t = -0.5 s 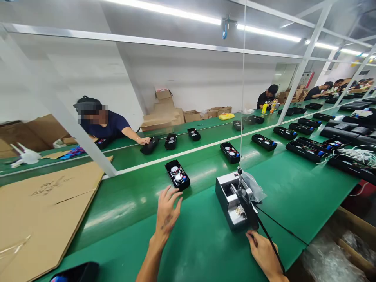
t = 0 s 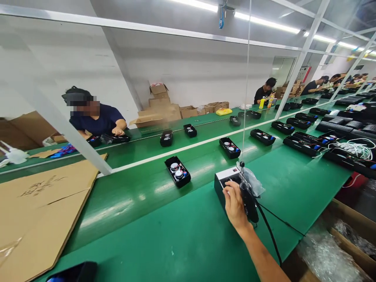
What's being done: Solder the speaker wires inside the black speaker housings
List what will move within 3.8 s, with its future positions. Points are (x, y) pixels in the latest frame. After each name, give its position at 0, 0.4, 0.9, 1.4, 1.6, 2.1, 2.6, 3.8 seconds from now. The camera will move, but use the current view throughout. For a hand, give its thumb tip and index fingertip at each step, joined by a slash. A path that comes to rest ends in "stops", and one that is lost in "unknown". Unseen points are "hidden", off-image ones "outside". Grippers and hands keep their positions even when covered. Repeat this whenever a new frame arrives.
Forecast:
black speaker housing: (73, 274) (120, 273) (163, 272) (193, 263) (193, 262) (193, 268) (194, 267) (192, 252)
right hand: (227, 192)/(222, 193) (207, 252)/(202, 233) outside/(197, 242) (227, 265)/(223, 258) outside (191, 256)/(193, 244) outside (194, 269)/(186, 275)

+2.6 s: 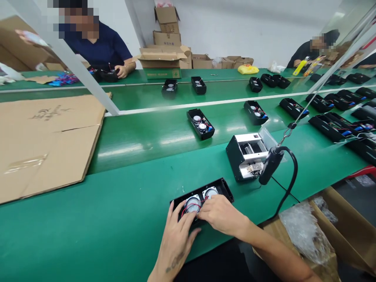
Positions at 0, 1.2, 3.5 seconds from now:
black speaker housing: (201, 203) (201, 194) (206, 194)
left hand: (194, 223)/(197, 212) (194, 210)/(191, 200) (199, 208)/(205, 207)
right hand: (201, 216)/(199, 219) (203, 205)/(195, 207) (254, 163)/(261, 166)

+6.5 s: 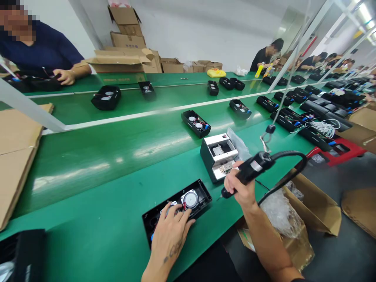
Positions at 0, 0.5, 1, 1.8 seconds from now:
black electric screwdriver: (249, 171) (228, 189) (237, 190) (230, 190)
right hand: (227, 174)/(233, 168) (204, 194)/(211, 185) (213, 195)/(218, 187) (206, 192)/(213, 185)

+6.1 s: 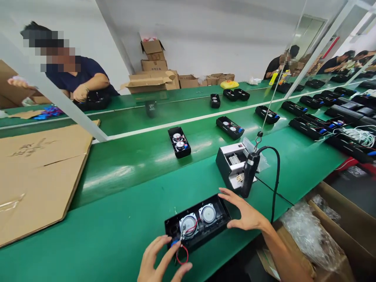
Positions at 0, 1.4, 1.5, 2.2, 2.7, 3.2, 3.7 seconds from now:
black speaker housing: (197, 222) (197, 221) (197, 221) (199, 224) (200, 226) (199, 215) (198, 209)
right hand: (226, 223)/(219, 195) (207, 222)/(196, 227) (209, 221)/(197, 227) (208, 237)/(196, 243) (209, 247)/(202, 248) (206, 232)/(193, 233) (197, 225)/(189, 219)

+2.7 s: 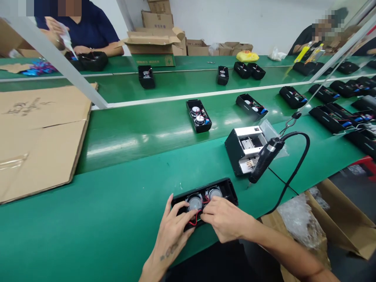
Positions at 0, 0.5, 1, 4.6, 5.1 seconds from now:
black electric screwdriver: (266, 160) (266, 160) (266, 160) hidden (322, 150)
black speaker housing: (204, 203) (204, 193) (203, 188) (205, 195) (207, 193)
left hand: (191, 219)/(197, 210) (194, 211)/(198, 196) (194, 204)/(195, 187) (201, 210)/(204, 202) (199, 206)/(199, 203)
right hand: (212, 222)/(205, 222) (210, 209)/(197, 209) (202, 202)/(193, 196) unknown

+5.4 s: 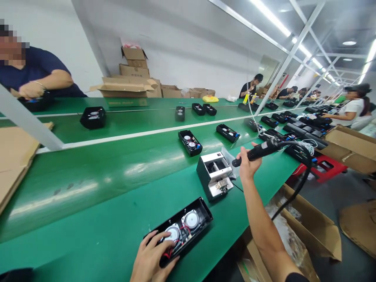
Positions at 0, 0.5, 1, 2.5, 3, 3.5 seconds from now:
black electric screwdriver: (257, 152) (248, 166) (236, 180) (184, 245) (217, 199) (240, 166)
left hand: (171, 248)/(171, 244) (173, 248)/(170, 241) (174, 249)/(172, 241) (173, 257)/(180, 244) unknown
right hand: (243, 146)/(250, 148) (229, 167)/(235, 167) (221, 187)/(224, 179) (156, 267)/(164, 256) unknown

